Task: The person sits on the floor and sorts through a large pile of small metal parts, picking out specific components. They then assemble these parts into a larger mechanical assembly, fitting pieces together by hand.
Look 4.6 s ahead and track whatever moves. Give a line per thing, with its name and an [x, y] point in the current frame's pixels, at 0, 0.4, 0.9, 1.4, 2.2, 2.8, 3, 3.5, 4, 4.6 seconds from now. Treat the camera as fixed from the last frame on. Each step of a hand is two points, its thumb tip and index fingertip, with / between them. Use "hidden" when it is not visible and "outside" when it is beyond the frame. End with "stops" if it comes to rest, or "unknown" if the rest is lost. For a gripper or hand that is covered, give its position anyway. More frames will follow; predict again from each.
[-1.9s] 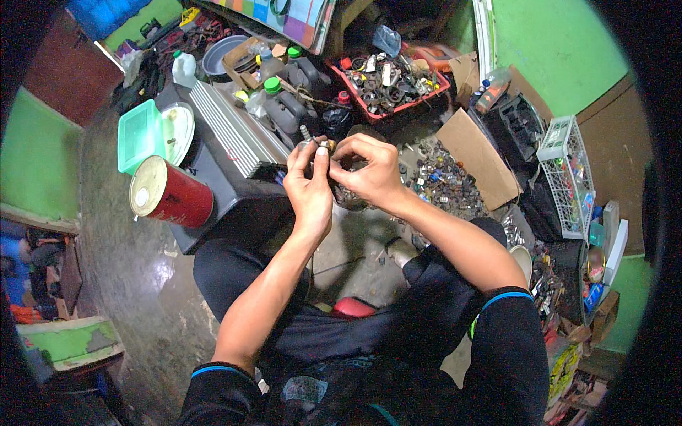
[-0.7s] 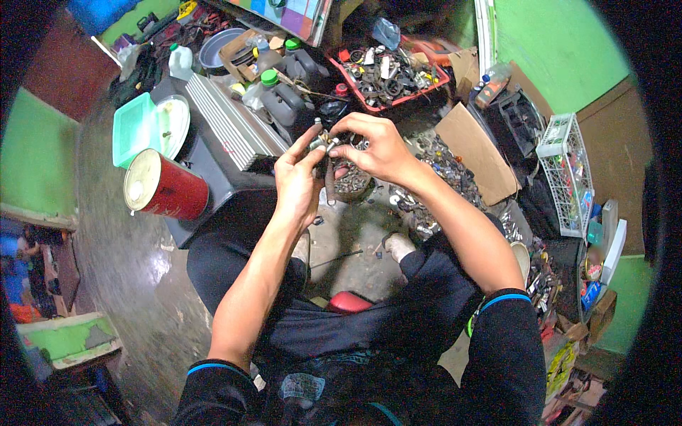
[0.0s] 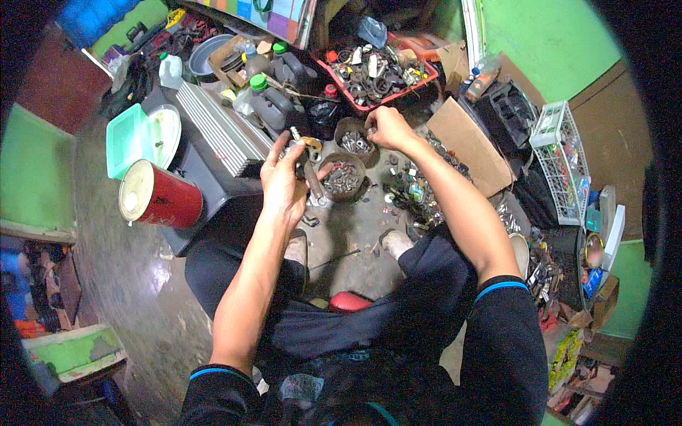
yellow-brown metal block: [311, 146] [319, 148] [317, 153] [313, 148] [310, 149] [311, 149] [314, 146] [324, 154] [332, 154] [338, 153]
bent silver threaded rod: [296, 135] [318, 131] [314, 127] [306, 126] [305, 129] [302, 129] [306, 129] [317, 133] [324, 135] [334, 137]
small silver nut: hidden [320, 163] [317, 170] [318, 166] [362, 109] hidden hidden hidden hidden hidden
left hand: [299, 143]/[295, 135] [302, 140]/[324, 140] [298, 139]/[312, 130] [298, 139]/[305, 129] [296, 140]/[305, 134] [284, 145]/[301, 136] [283, 143]/[300, 135] [306, 135]/[313, 139] [315, 137]/[319, 142] [320, 138]/[330, 146]
right hand: [373, 134]/[369, 124] [353, 115]/[351, 102] [327, 171]/[321, 137] [327, 160]/[326, 141] [364, 114]/[355, 108] [325, 134]/[330, 119] [308, 164]/[325, 144] [316, 167]/[338, 156] [323, 168]/[346, 162] [341, 158]/[358, 161]

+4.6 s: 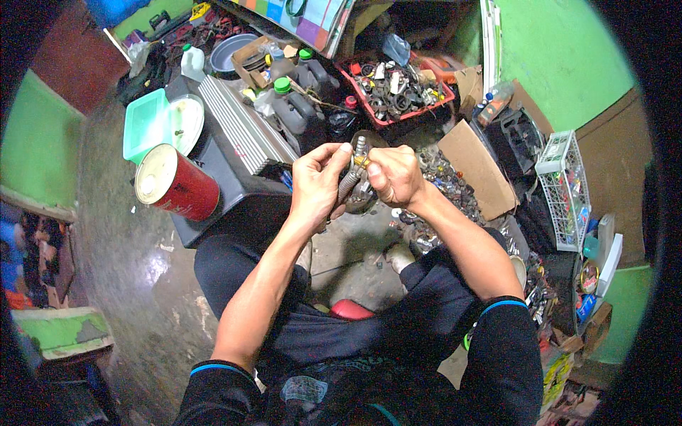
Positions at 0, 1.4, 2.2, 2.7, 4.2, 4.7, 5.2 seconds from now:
long rusty coil spring: [346, 187] [323, 185] [315, 183] [325, 189] [334, 194] stops
yellow-brown metal block: [362, 162] [396, 161] hidden hidden [407, 139] hidden hidden
bent silver threaded rod: [360, 146] [343, 146] [325, 179] hidden hidden hidden hidden
left hand: [347, 146]/[354, 154] [321, 141]/[341, 151] [313, 150]/[329, 157] [325, 162]/[338, 165] [338, 166]/[356, 170] [338, 167]/[348, 166] [331, 158]/[341, 157]
right hand: [365, 167]/[380, 172] [404, 123]/[385, 144] [390, 140]/[393, 134] [396, 130]/[397, 123] [384, 145]/[377, 135] [399, 159]/[390, 155] [369, 164]/[368, 156]

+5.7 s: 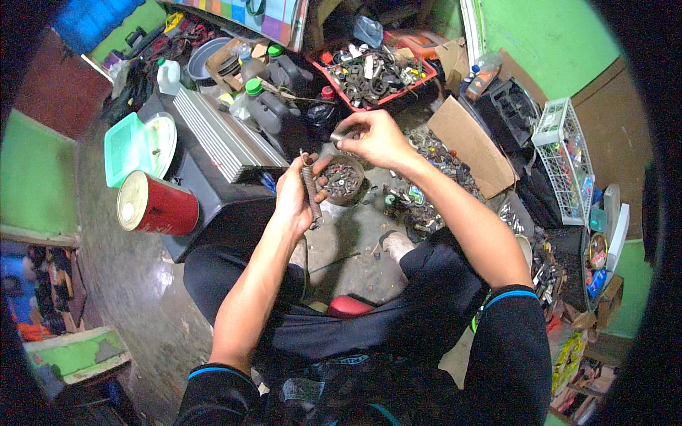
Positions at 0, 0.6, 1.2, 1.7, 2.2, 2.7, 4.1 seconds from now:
long rusty coil spring: [311, 190] [307, 190] [302, 188] [297, 185] [291, 172] [291, 172] hidden
yellow-brown metal block: hidden hidden hidden hidden [367, 134] [365, 135] [352, 149]
thick steel bolt: [341, 136] [371, 114] [359, 115] [332, 140] [327, 147] [326, 146] [315, 156]
left hand: [301, 156]/[317, 155] [318, 172]/[321, 158] [314, 156]/[324, 161] [302, 149]/[314, 145] [323, 158]/[312, 147] [332, 164]/[312, 147] [295, 143]/[311, 152]
right hand: [343, 145]/[341, 133] [374, 114]/[377, 104] [363, 114]/[365, 109] [341, 138]/[334, 130] [339, 149]/[335, 137] [335, 148]/[331, 135] [325, 162]/[322, 147]

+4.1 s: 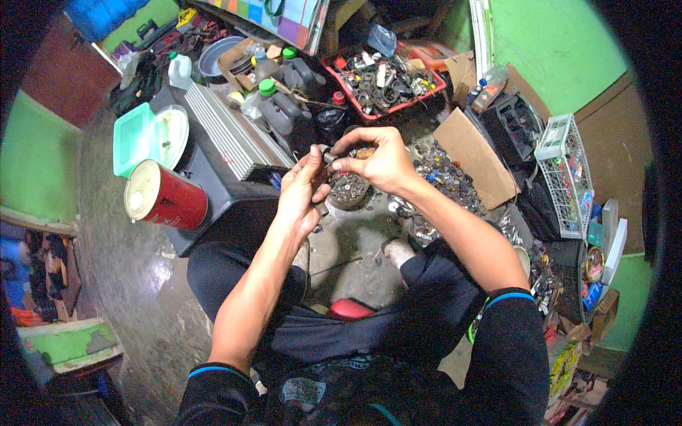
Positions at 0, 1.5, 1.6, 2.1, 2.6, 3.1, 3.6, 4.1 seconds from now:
long rusty coil spring: hidden [298, 203] [292, 199] [268, 173] [245, 148] [232, 166] hidden hidden
yellow-brown metal block: [364, 153] hidden hidden [353, 156] [351, 147] [358, 153] [356, 143] [404, 148]
thick steel bolt: [328, 159] [299, 156] [287, 153] hidden hidden hidden hidden hidden
steel hex nut: [324, 155] [299, 156] [287, 153] hidden hidden hidden hidden hidden
left hand: [309, 144]/[324, 154] [303, 158]/[297, 153] [295, 156]/[287, 150] [241, 156]/[231, 153] [267, 149]/[246, 141] [289, 164]/[276, 156] [229, 154]/[227, 155] [252, 154]/[248, 148]
right hand: [337, 165]/[336, 150] [323, 173]/[320, 156] [325, 169]/[325, 158] [351, 175]/[344, 157] [353, 156]/[347, 144] [352, 157]/[352, 159] [353, 150]/[351, 149] [399, 140]/[392, 137]

